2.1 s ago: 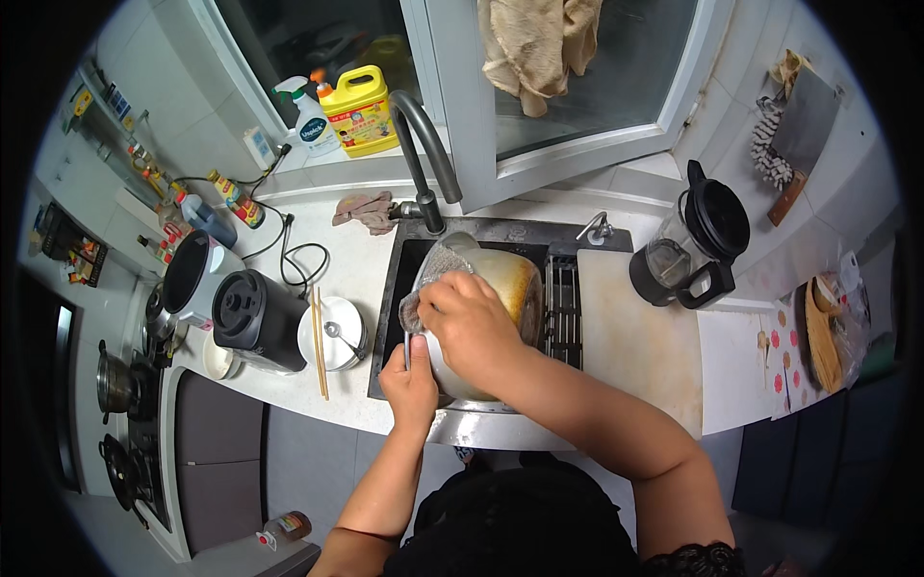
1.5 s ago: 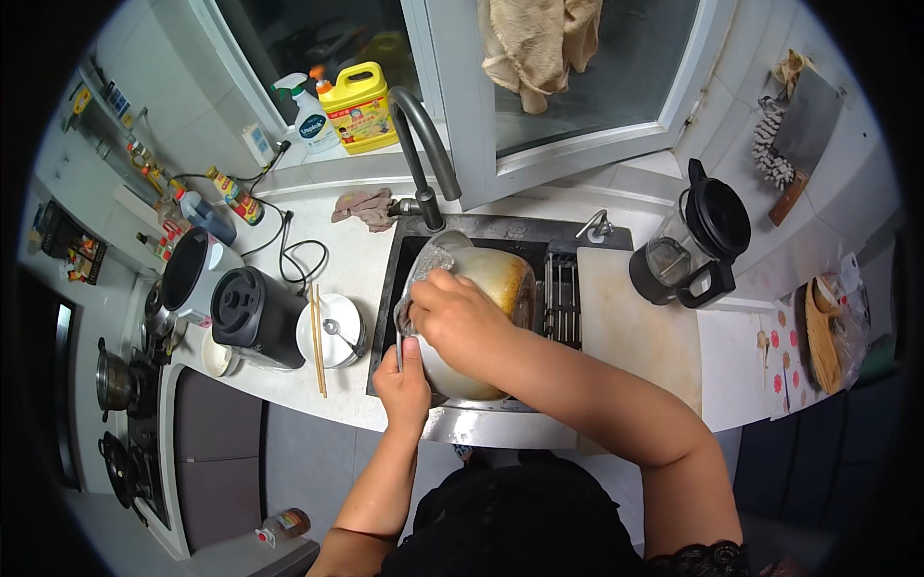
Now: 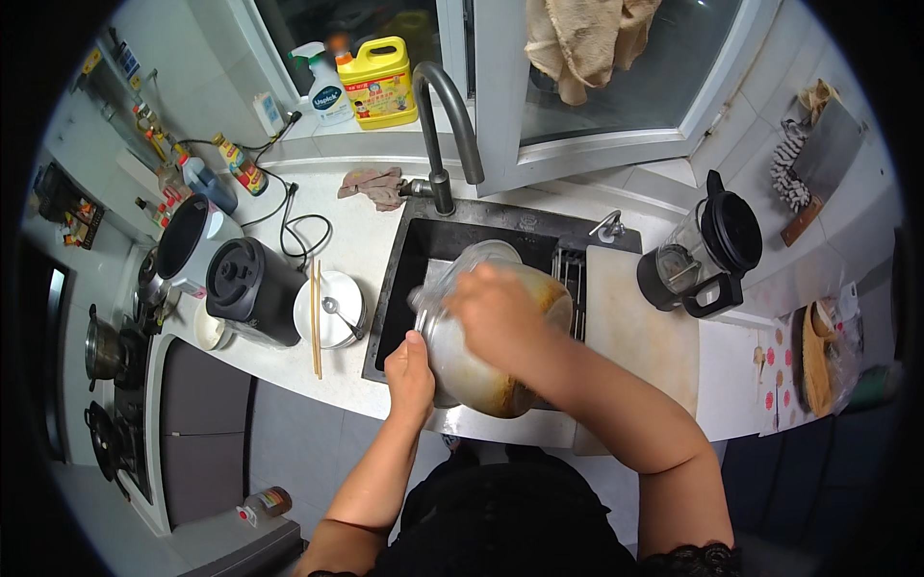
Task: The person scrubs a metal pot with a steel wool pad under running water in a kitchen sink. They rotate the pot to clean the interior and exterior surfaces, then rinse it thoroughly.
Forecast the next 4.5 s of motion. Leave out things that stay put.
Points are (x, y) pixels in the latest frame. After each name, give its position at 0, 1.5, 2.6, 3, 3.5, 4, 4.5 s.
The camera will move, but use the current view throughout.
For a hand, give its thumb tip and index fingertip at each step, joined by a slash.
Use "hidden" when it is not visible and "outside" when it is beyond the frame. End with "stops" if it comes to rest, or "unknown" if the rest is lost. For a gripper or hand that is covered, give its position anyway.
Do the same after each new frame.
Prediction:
scorched metal pot: (494, 338) (491, 344) (497, 357) (494, 344) stops
gray steel wool scrubbing cloth: (442, 290) (509, 273) (497, 289) (535, 258) (513, 265) (509, 265) (540, 270)
left hand: (409, 332)/(433, 352) (413, 320)/(418, 333) (436, 320)/(434, 341) (417, 326)/(428, 344) (414, 334)/(426, 347) (431, 305)/(433, 327) (431, 327)/(417, 360)
right hand: (473, 307)/(461, 301) (500, 273)/(507, 254) (499, 278)/(505, 258) (531, 259)/(524, 235) (505, 267)/(507, 247) (507, 261)/(512, 249) (530, 268)/(556, 255)

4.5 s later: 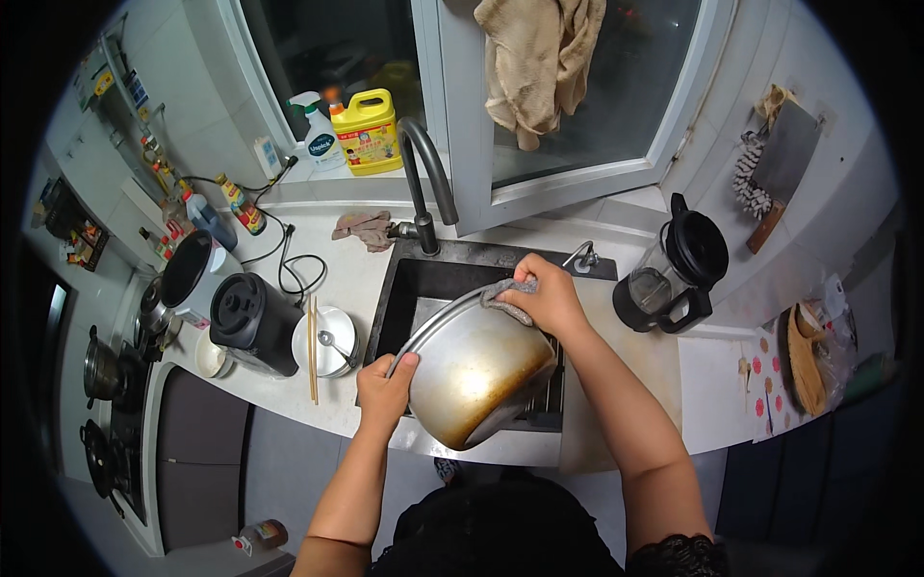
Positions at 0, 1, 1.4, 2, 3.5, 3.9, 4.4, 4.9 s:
scorched metal pot: (475, 366) (465, 370) (466, 366) (457, 353) (454, 344) (451, 342) (447, 335) (433, 337)
gray steel wool scrubbing cloth: (508, 297) (464, 315) (461, 312) (474, 346) (471, 345) (482, 323) (481, 316) (476, 344)
left hand: (414, 351)/(403, 382) (414, 351)/(406, 382) (412, 350)/(410, 378) (406, 355)/(403, 375) (403, 344)/(406, 372) (416, 349)/(418, 359) (428, 356)/(421, 361) (429, 366)/(420, 365)
right hand: (500, 297)/(522, 283) (460, 306)/(479, 284) (466, 312)/(482, 291) (489, 342)/(489, 326) (484, 345)/(486, 331) (487, 329)/(493, 314) (481, 331)/(494, 317) (474, 342)/(490, 335)

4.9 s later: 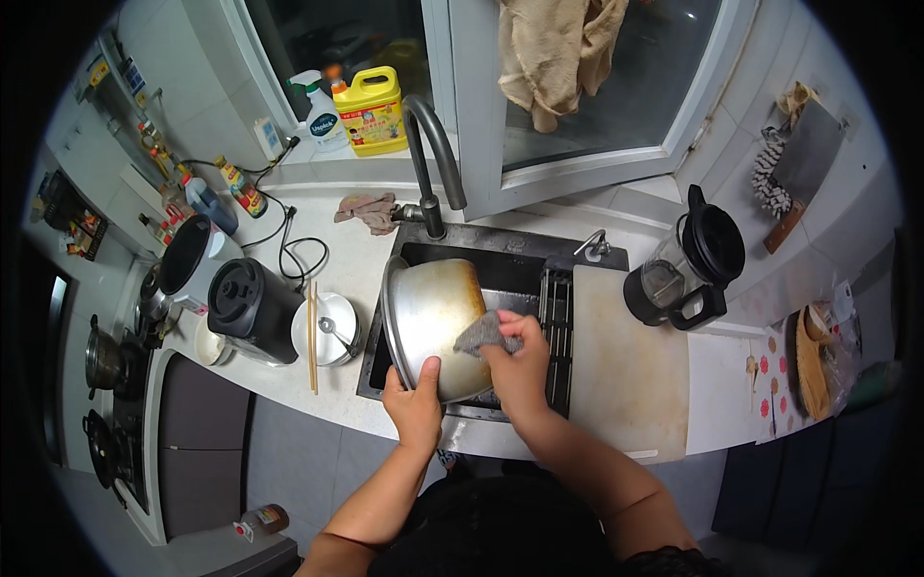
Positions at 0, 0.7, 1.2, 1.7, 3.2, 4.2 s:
scorched metal pot: (439, 327) (444, 327) (443, 334) (436, 337) (462, 361) (471, 360)
gray steel wool scrubbing cloth: (485, 336) (489, 282) (485, 290) (467, 313) (458, 291) (461, 298)
left hand: (435, 359)/(425, 357) (431, 371)/(418, 359) (422, 375)/(413, 364) (403, 363)/(399, 353) (412, 385)/(412, 379) (374, 316)/(410, 337)
right hand: (483, 334)/(500, 327) (485, 282)/(497, 283) (480, 297)/(493, 295) (464, 325)/(483, 313) (452, 280)/(452, 255) (467, 291)/(474, 271)

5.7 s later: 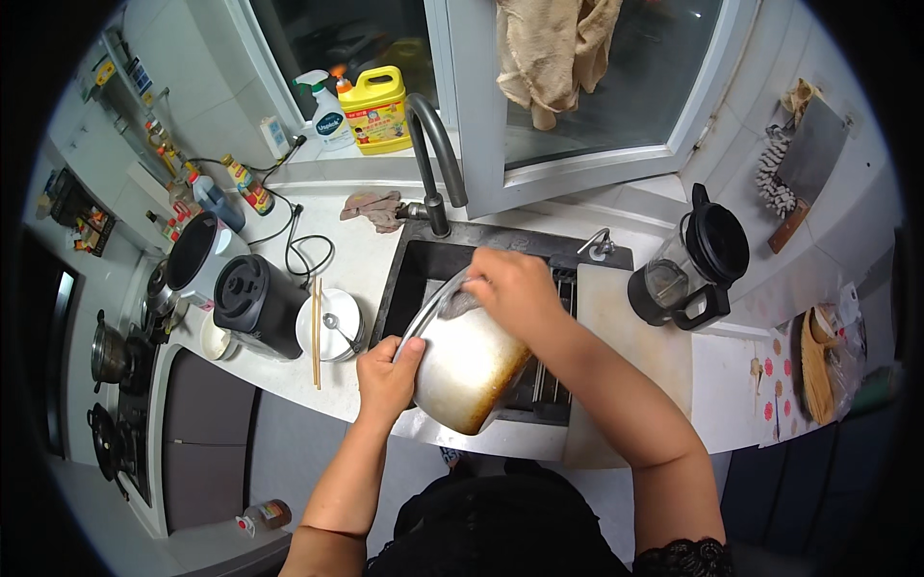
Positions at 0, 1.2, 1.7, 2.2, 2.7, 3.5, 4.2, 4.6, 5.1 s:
scorched metal pot: (465, 356) (478, 365) (482, 359) (485, 375) (473, 367) (467, 365) (470, 336) (469, 339) (460, 332)
gray steel wool scrubbing cloth: (456, 296) (434, 321) (504, 284) (440, 329) (447, 320) (440, 325) (447, 305) (448, 323) (454, 341)
left hand: (419, 337)/(414, 362) (414, 339)/(415, 365) (396, 351)/(407, 351) (449, 358)/(427, 342) (386, 330)/(418, 338) (391, 329)/(422, 335) (374, 328)/(424, 336) (424, 324)/(427, 340) (430, 322)/(437, 335)
right hand: (468, 282)/(483, 274) (449, 306)/(441, 298) (509, 272)/(507, 259) (450, 315)/(451, 286) (454, 309)/(463, 282) (448, 312)/(458, 298) (426, 354)/(425, 342) (451, 361)/(438, 334) (472, 382)/(457, 364)

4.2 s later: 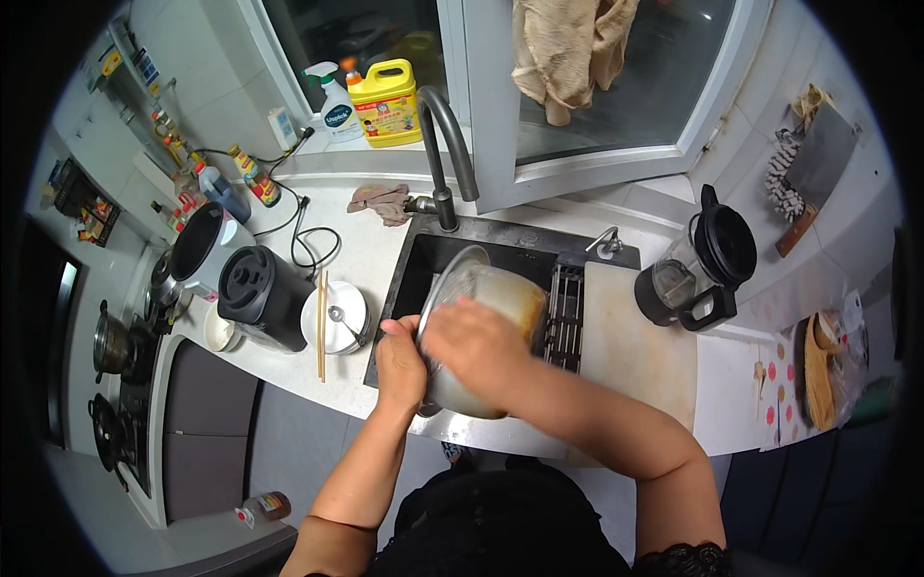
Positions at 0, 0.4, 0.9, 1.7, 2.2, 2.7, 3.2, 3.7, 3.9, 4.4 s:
scorched metal pot: (479, 330) (479, 333) (470, 326) (454, 319) (456, 318) (458, 321) (451, 319) (468, 318) (481, 328) (480, 335)
gray steel wool scrubbing cloth: (458, 299) (458, 317) (464, 334) (468, 359) (470, 357) (473, 358) (465, 354) (456, 343) (485, 271) (470, 279)
left hand: (384, 320)/(433, 329) (434, 317)/(436, 334) (440, 315)/(446, 328) (429, 323)/(433, 335) (430, 322)/(433, 333) (429, 323)/(435, 329) (423, 317)/(431, 326) (437, 343)/(435, 346) (448, 362)/(441, 363) (446, 373)/(439, 379)
right hand: (435, 347)/(435, 335) (460, 355)/(448, 328) (481, 376)/(467, 358) (476, 380)/(456, 352) (486, 383)/(457, 353) (490, 379)/(462, 355) (480, 378)/(453, 350) (476, 348)/(457, 309) (496, 282)/(491, 246) (478, 287)/(472, 257)

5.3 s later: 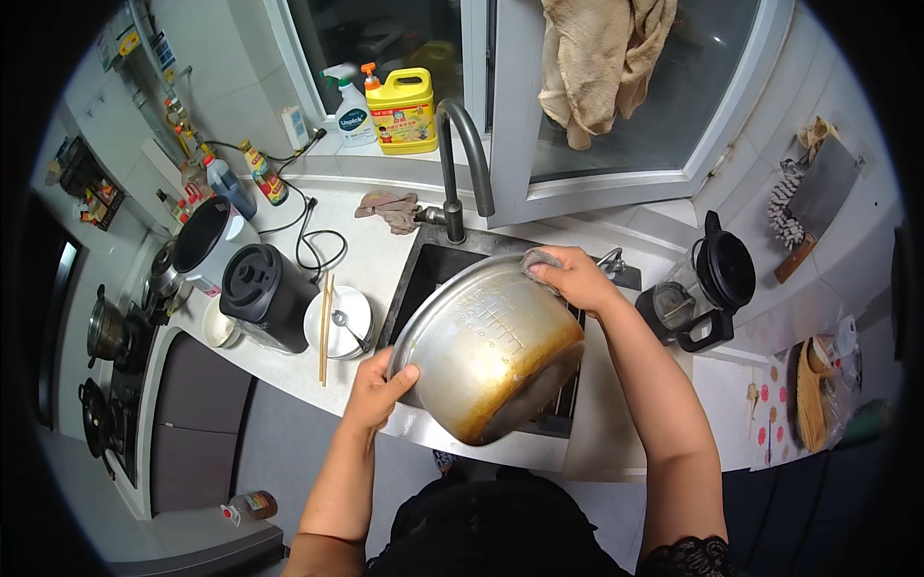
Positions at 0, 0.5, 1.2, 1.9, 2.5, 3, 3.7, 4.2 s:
scorched metal pot: (487, 346) (489, 364) (488, 369) (491, 374) (496, 366) (494, 364) (491, 351) (492, 361)
gray steel wool scrubbing cloth: (540, 265) (453, 307) (503, 283) (482, 309) (497, 291) (496, 287) (521, 271) (483, 278)
left hand: (412, 361)/(420, 355) (439, 327)/(437, 350) (438, 338)/(437, 358) (473, 361)/(447, 360) (416, 331)/(423, 365) (401, 330)/(423, 356) (403, 326)/(412, 366) (414, 326)/(428, 358)
right hand: (530, 271)/(521, 261) (473, 303)/(478, 288) (511, 288)/(522, 273) (488, 314)/(491, 303) (508, 289)/(511, 289) (502, 286)/(510, 280) (525, 267)/(533, 261) (491, 276)/(501, 268)

